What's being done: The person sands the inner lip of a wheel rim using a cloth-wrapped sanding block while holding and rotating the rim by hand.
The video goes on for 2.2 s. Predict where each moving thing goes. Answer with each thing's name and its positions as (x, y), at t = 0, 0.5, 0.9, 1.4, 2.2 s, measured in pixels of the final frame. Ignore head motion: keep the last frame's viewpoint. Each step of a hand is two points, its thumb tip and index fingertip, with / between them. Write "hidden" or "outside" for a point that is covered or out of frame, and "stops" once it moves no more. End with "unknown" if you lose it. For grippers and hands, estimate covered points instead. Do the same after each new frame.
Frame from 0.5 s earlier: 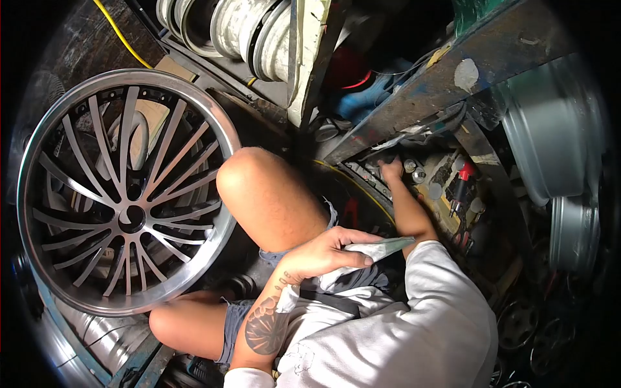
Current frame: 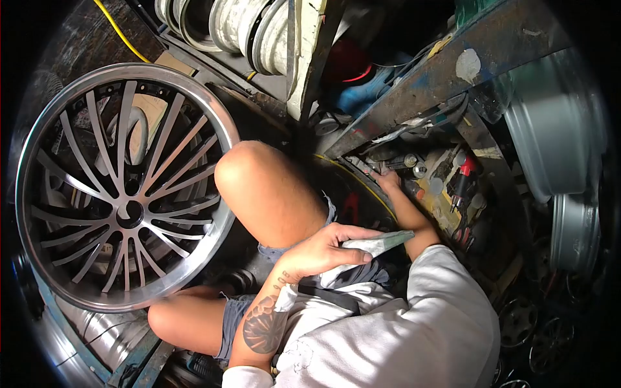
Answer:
cloth-wrapped sanding block: (374, 245) (349, 237) (223, 264) (207, 272) (203, 259)
small green abrasive disc: hidden hidden (307, 173) (227, 257) (212, 232)
left hand: (368, 263)/(383, 240) (351, 253)/(355, 224) (226, 284)/(236, 253) (208, 288)/(220, 258) (204, 279)/(213, 249)
right hand: (371, 173)/(381, 177) (364, 171)/(376, 174) (309, 186)/(303, 150) (239, 272)/(217, 246) (224, 247)/(199, 223)

